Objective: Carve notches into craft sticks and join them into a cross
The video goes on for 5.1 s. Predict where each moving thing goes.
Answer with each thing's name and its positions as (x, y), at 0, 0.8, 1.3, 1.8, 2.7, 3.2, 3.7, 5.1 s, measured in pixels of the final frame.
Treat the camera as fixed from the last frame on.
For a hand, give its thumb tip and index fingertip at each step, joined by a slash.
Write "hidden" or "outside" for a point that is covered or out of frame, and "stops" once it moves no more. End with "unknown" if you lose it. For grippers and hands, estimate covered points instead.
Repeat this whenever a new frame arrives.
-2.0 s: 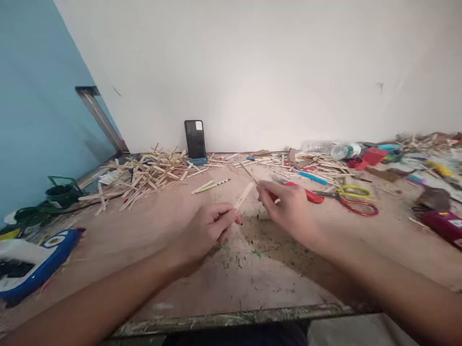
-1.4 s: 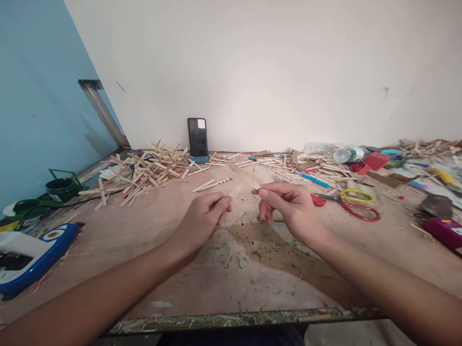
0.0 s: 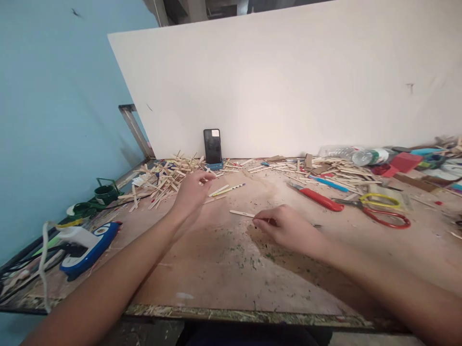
wooden craft stick: (219, 190) (214, 190) (250, 218) (255, 237) (244, 238) (243, 239) hidden (244, 239)
slim metal craft knife: (307, 224) (290, 220) (280, 201) (277, 217) (272, 223) (274, 226) stops
left hand: (218, 180)/(213, 175) (213, 195)/(210, 188) (237, 217)/(242, 221) (243, 244)/(239, 250) (238, 240)/(233, 247) (237, 240)/(233, 247) unknown
right hand: (255, 221)/(255, 232) (292, 225)/(290, 222) (262, 213)/(270, 214) (254, 221)/(252, 221) (251, 232)/(253, 236) (252, 233)/(256, 239) (252, 234)/(258, 240) (254, 229)/(260, 238)

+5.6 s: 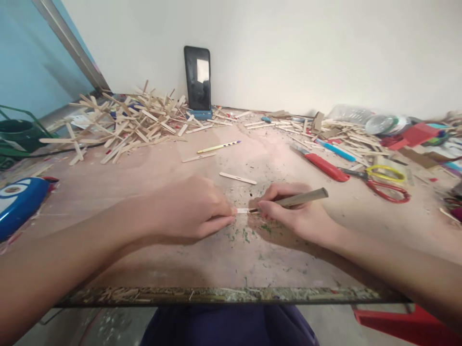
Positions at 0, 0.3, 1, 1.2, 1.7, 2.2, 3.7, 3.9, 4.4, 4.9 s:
right hand: (258, 203)/(265, 217) (255, 202)/(257, 211) (251, 202)/(254, 211) (251, 202)/(254, 211) (251, 201)/(253, 210) (253, 201)/(254, 210) (251, 202)/(255, 211) (251, 203)/(255, 211) (251, 204)/(254, 212) (252, 206)/(260, 215)

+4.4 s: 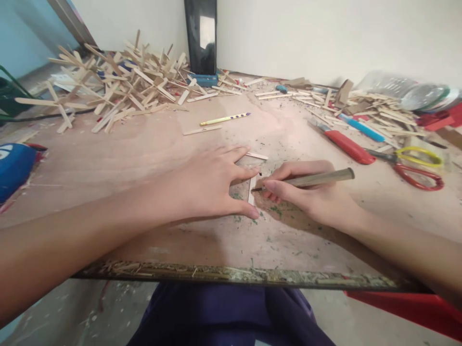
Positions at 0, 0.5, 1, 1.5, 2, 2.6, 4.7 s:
wooden craft stick: (252, 191) (252, 191) (253, 191) (253, 192) (254, 191) (252, 187) (265, 180)
slim metal craft knife: (305, 182) (307, 186) (304, 182) (303, 183) (306, 181) (310, 175) (315, 168)
left hand: (261, 218)/(255, 172) (261, 218)/(253, 171) (261, 219)/(255, 173) (261, 219)/(254, 171) (262, 219)/(258, 172) (259, 216)/(246, 190) (240, 181)/(248, 190)
right hand: (263, 183)/(267, 193) (264, 187)/(272, 196) (263, 186)/(266, 195) (262, 186)/(266, 195) (265, 184)/(270, 195) (272, 175)/(278, 190) (273, 168)/(279, 180)

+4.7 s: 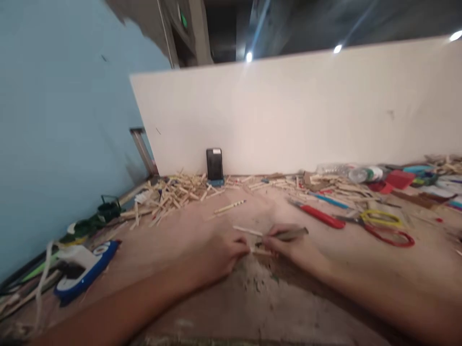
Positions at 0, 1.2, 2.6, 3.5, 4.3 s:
slim metal craft knife: (283, 236) (276, 238) (278, 244) (278, 235) (272, 230)
left hand: (240, 254)/(247, 261) (237, 254)/(243, 262) (237, 258)/(236, 268) (235, 258)/(237, 266) (241, 255)/(241, 263)
right hand: (257, 240)/(265, 249) (252, 242)/(260, 251) (255, 246)/(263, 255) (253, 235)/(265, 247) (266, 236)/(258, 231)

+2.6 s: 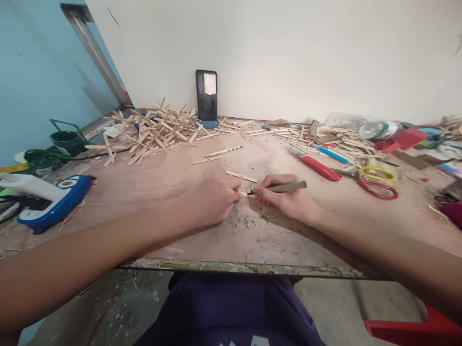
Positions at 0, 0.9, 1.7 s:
slim metal craft knife: (279, 189) (281, 181) (278, 175)
right hand: (253, 190)/(260, 199) (253, 180)/(264, 192) (271, 181)/(259, 176)

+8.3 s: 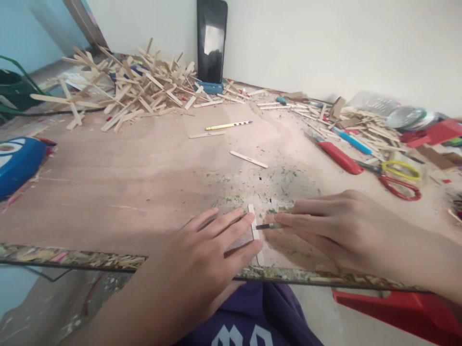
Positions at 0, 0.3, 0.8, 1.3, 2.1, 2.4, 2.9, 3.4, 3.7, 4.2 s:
right hand: (292, 238)/(277, 237) (292, 237)/(274, 234) (295, 237)/(272, 226) (291, 238)/(268, 227) unknown

